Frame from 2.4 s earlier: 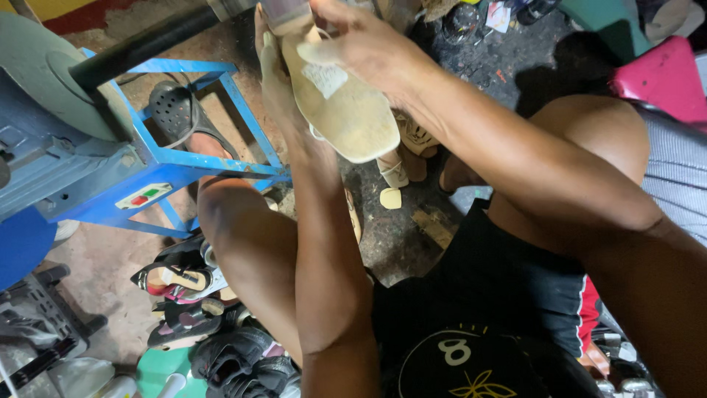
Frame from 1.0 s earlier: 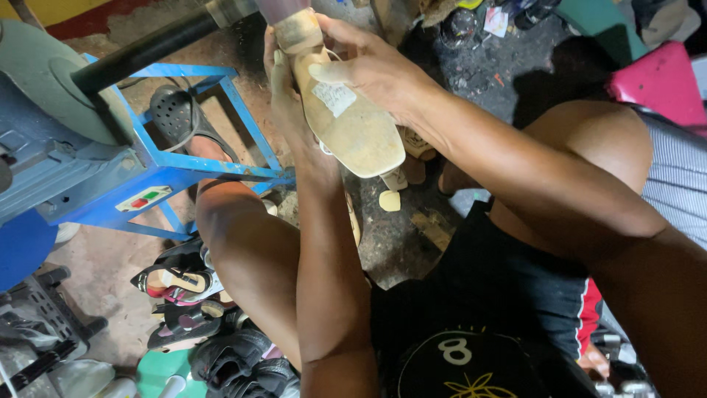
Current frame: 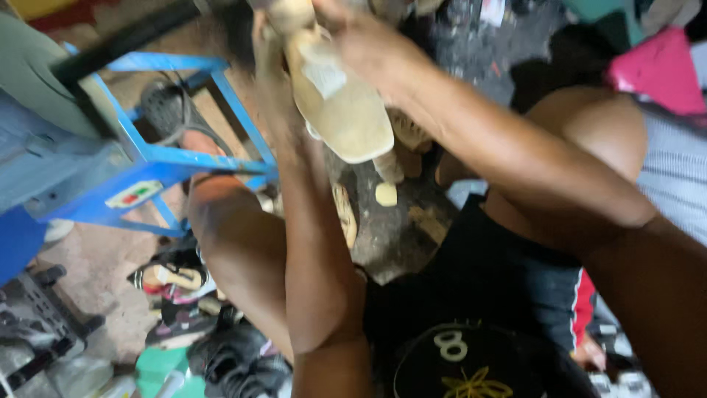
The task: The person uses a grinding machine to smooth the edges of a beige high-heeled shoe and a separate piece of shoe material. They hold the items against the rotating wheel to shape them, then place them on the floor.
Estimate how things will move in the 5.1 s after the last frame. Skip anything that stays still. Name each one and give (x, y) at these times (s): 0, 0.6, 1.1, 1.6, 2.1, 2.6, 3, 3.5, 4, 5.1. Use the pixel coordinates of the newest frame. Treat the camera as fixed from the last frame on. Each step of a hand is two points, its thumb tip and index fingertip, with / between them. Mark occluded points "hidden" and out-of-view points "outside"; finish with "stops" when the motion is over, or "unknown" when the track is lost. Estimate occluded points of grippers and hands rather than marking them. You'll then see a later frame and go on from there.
beige heeled sandal with white sole sticker: (329, 80) (334, 108) (323, 101) (325, 110) (326, 96) (313, 67) (252, 61) (215, 43) (204, 45) (210, 43)
left hand: (271, 30)/outside (263, 38)/(261, 34) (259, 50)/(255, 46) (278, 44)/(289, 33) (312, 40)/(310, 37) (251, 42)/(275, 57) (262, 90)/(295, 116) (235, 46)/(244, 20) (231, 43)/(240, 21) (231, 43)/(248, 24)
right hand: (309, 55)/(298, 10) (312, 95)/(295, 23) (302, 86)/(296, 17) (326, 42)/(310, 3) (323, 68)/(321, 28) (325, 58)/(313, 19) (313, 38)/(302, 6) (295, 21)/(277, 0) (288, 16)/(276, 7) (288, 19)/(275, 5)

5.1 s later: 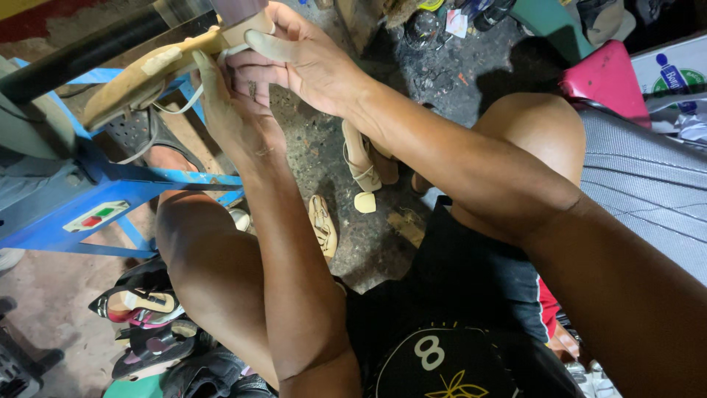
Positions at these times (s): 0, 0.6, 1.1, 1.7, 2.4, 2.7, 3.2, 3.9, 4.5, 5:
beige heeled sandal with white sole sticker: (175, 62) (212, 47) (229, 48) (236, 43) (236, 40) (238, 37) (252, 46) (272, 39) (300, 23) (289, 19)
left hand: (197, 61)/(216, 42) (219, 61)/(245, 49) (218, 43)/(243, 35) (214, 25)/(248, 23) (216, 34)/(245, 22) (214, 32)/(250, 20) (218, 36)/(258, 29) (252, 39)/(280, 30) (223, 48)/(258, 28) (224, 45)/(264, 37)
right hand: (257, 38)/(243, 24) (266, 71)/(260, 36) (253, 60)/(256, 42) (256, 49)/(258, 32) (256, 47)/(255, 29) (259, 45)/(256, 25) (274, 46)/(268, 32) (302, 46)/(277, 62) (286, 45)/(266, 40) (278, 40)/(272, 35)

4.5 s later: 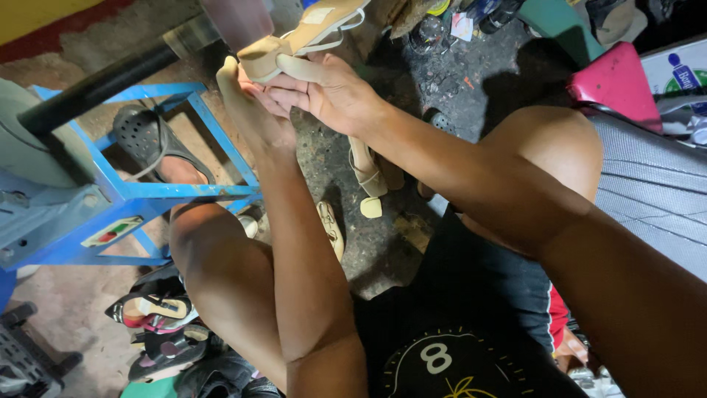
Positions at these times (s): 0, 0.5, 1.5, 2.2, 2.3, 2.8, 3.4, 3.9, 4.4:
beige heeled sandal with white sole sticker: (304, 33) (292, 29) (271, 46) (343, 147) (336, 155) (339, 168) stops
beige heeled sandal with plain sole: (366, 167) (366, 167) (366, 167) (366, 167) (366, 167) (360, 163) (354, 158) (405, 240) (276, 147)
left hand: (227, 62)/(262, 41) (228, 58)/(268, 49) (231, 46)/(272, 41) (305, 114)/(315, 126) (290, 104)/(298, 128) (313, 107)/(284, 96) (291, 122)/(260, 109) (350, 156)/(332, 166) (238, 90)/(244, 62)
right hand: (290, 60)/(270, 54) (282, 53)/(276, 47) (287, 54)/(281, 45) (358, 184)/(361, 160) (357, 183)/(356, 158) (320, 128)/(324, 110) (364, 169)/(369, 159) (400, 105)/(378, 59) (333, 92)/(302, 37)

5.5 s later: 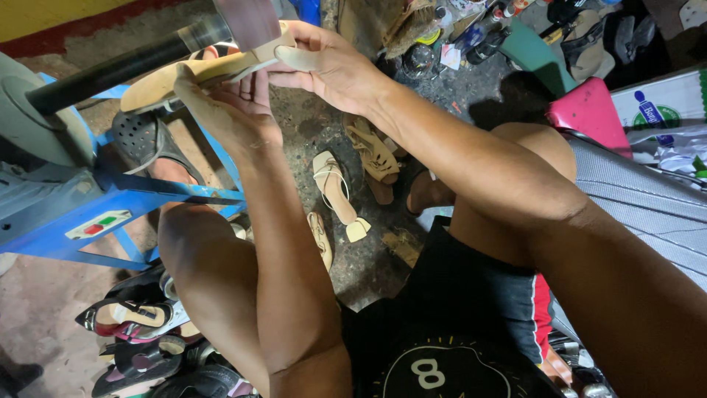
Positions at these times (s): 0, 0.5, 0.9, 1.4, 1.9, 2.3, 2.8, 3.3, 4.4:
beige heeled sandal with plain sole: (208, 71) (233, 62) (230, 53) (229, 48) (247, 49) (240, 44) (244, 30) (253, 39) (262, 57)
left hand: (175, 73)/(211, 55) (183, 78)/(224, 54) (179, 82)/(218, 55) (183, 74)/(215, 54) (176, 69)/(215, 48) (173, 75)/(203, 52) (216, 65)/(245, 54) (231, 54)/(261, 45) (239, 59)/(266, 51)
right hand: (284, 51)/(268, 30) (294, 56)/(273, 31) (294, 53)/(277, 26) (285, 52)/(267, 26) (286, 54)/(264, 30) (284, 54)/(263, 31) (280, 87)/(267, 49) (278, 63)/(269, 34) (279, 79)/(267, 56)

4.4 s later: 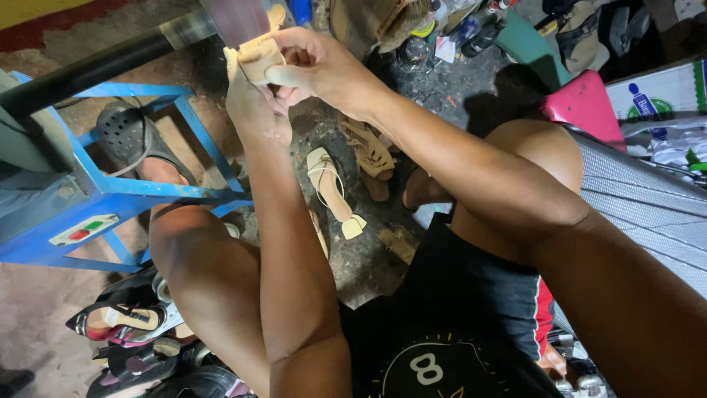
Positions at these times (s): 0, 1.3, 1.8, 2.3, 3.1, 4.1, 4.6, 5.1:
beige heeled sandal with plain sole: (258, 55) (269, 54) (267, 52) (266, 51) (263, 47) (285, 50) (296, 61) (315, 62)
left hand: (231, 55)/(259, 46) (239, 60)/(258, 50) (225, 58)/(269, 42) (217, 54)/(264, 45) (209, 56)/(261, 44) (221, 65)/(262, 58) (211, 81)/(261, 77) (224, 70)/(274, 69)
right hand: (273, 76)/(260, 52) (278, 68)/(275, 38) (276, 65)/(277, 37) (274, 64)/(272, 38) (269, 67)/(271, 39) (294, 86)/(291, 87) (317, 77)/(298, 94) (314, 76)/(291, 58)

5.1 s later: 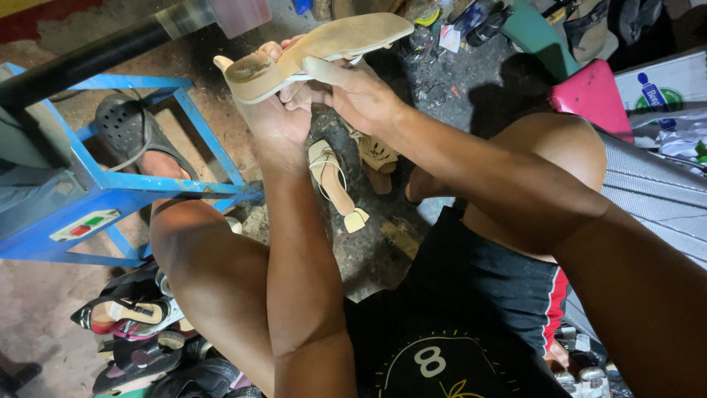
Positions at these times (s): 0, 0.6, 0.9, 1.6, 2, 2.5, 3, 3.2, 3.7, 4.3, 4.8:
beige heeled sandal with plain sole: (315, 51) (336, 24) (328, 19) (319, 19) (324, 21) (322, 21) (305, 19) (304, 20) (332, 34) (320, 31) (315, 32)
left hand: (219, 59)/(271, 58) (230, 50)/(267, 42) (229, 50)/(263, 45) (211, 51)/(254, 32) (206, 50)/(255, 42) (210, 44)/(255, 45) (202, 46)/(252, 31) (203, 44)/(254, 29) (226, 47)/(252, 33) (204, 55)/(243, 27) (197, 60)/(233, 27)
right hand: (314, 67)/(290, 47) (321, 41)/(314, 12) (314, 32)/(306, 12) (310, 30)/(301, 8) (310, 41)/(300, 12) (306, 33)/(300, 12) (304, 31)/(289, 13) (304, 32)/(290, 16) (310, 61)/(306, 17) (295, 53)/(291, 16) (294, 57)/(294, 19)

